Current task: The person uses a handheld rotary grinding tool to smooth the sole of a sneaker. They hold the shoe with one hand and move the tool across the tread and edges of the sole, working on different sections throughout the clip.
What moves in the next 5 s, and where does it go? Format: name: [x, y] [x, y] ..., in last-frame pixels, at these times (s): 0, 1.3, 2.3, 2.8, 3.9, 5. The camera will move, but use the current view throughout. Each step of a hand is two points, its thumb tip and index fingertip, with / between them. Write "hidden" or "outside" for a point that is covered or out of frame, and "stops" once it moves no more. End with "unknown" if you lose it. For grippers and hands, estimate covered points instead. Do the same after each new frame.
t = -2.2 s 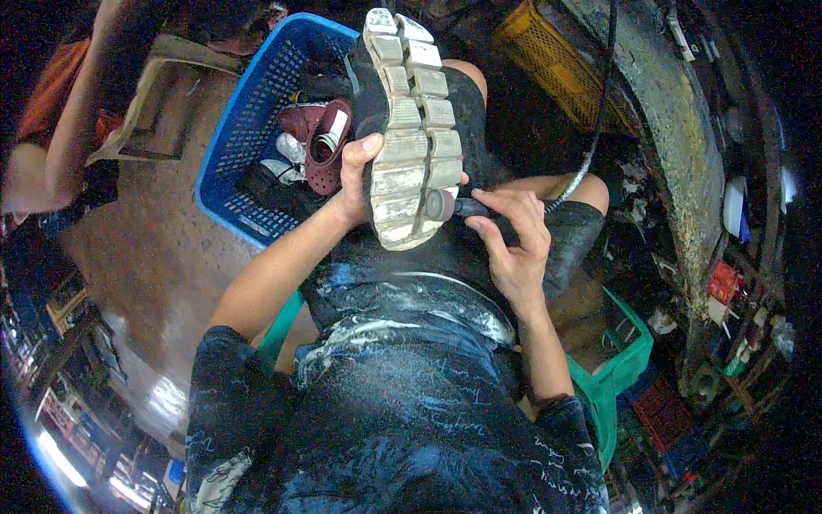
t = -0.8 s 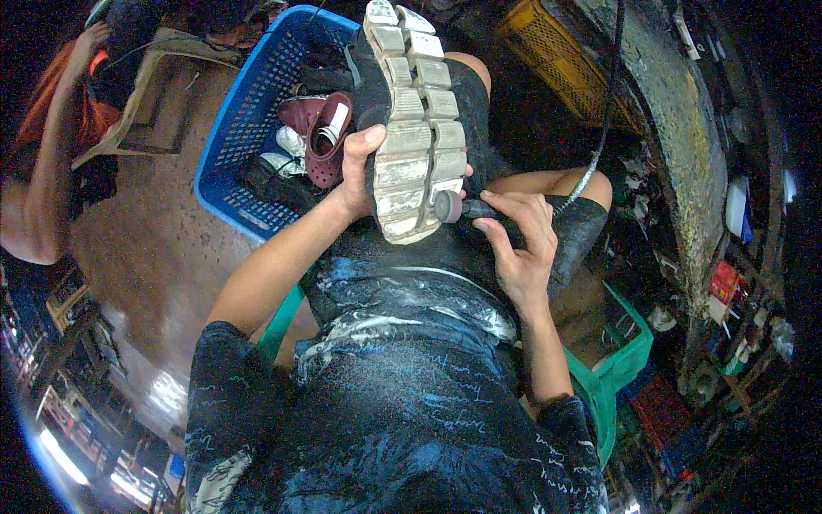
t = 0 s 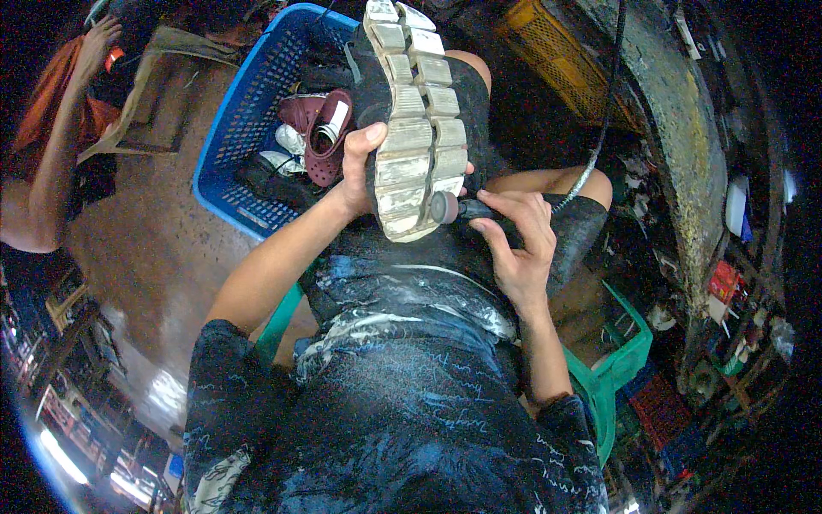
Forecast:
rotary grinding tool with flexible shaft: [479, 208] [483, 195] [485, 196] [480, 200] [478, 212] [495, 198]

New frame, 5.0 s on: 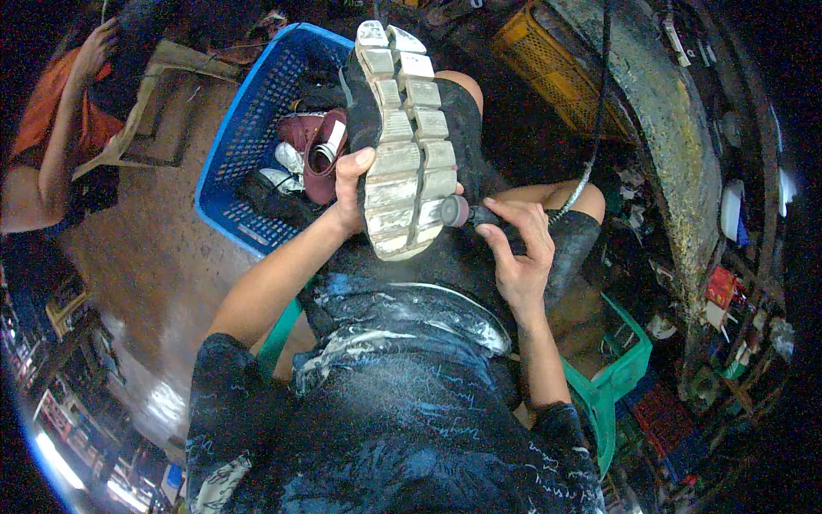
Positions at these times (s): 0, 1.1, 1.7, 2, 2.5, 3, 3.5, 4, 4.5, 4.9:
rotary grinding tool with flexible shaft: [487, 216] [484, 212] [482, 212] [475, 212] [473, 211] [471, 212] [469, 217] [488, 226] [489, 220] [481, 213]
left hand: [361, 144]/[442, 142] [356, 141]/[439, 140] [354, 139]/[442, 140] [356, 140]/[441, 140] [359, 143]/[442, 139] [361, 143]/[444, 144] [363, 142]/[445, 144] [354, 136]/[441, 135] [337, 129]/[432, 125] [332, 129]/[434, 127]

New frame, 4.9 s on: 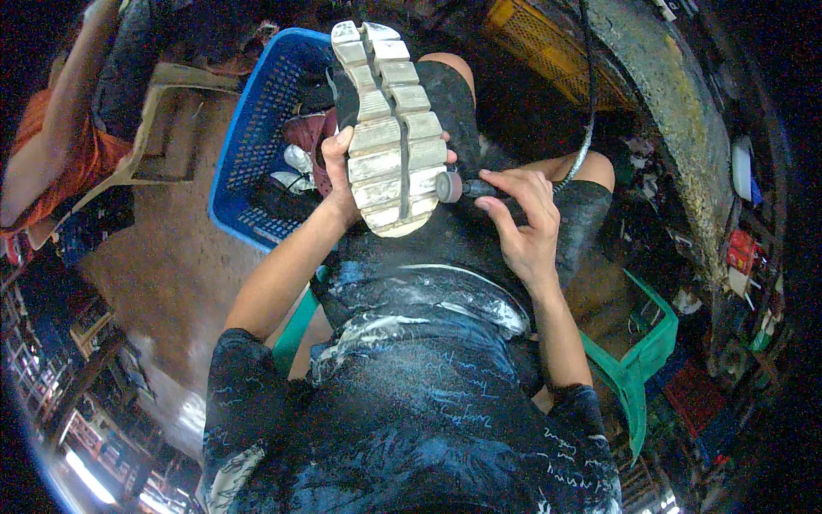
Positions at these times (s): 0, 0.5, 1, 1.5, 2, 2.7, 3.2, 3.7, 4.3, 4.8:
black sneaker with white treaded sole: [388, 127] [391, 127] [383, 169] [330, 139] [321, 125] [311, 129] [314, 129] stops
rotary grinding tool with flexible shaft: [484, 189] [478, 190] [516, 202] [481, 175] [410, 176] [426, 199] [413, 196] [411, 198] [416, 192] [410, 201]
left hand: [327, 123]/[428, 109] [333, 120]/[432, 111] [345, 165]/[419, 169] [280, 147]/[369, 143] [264, 121]/[356, 110] [247, 130]/[356, 106] stops
right hand: [477, 202]/[485, 177] [472, 203]/[479, 178] [506, 213]/[514, 186] [466, 195]/[473, 169] [407, 193]/[406, 160] [414, 218]/[420, 183] [400, 215]/[405, 179] [396, 217]/[403, 181] [404, 212]/[409, 176] [400, 219]/[404, 183]

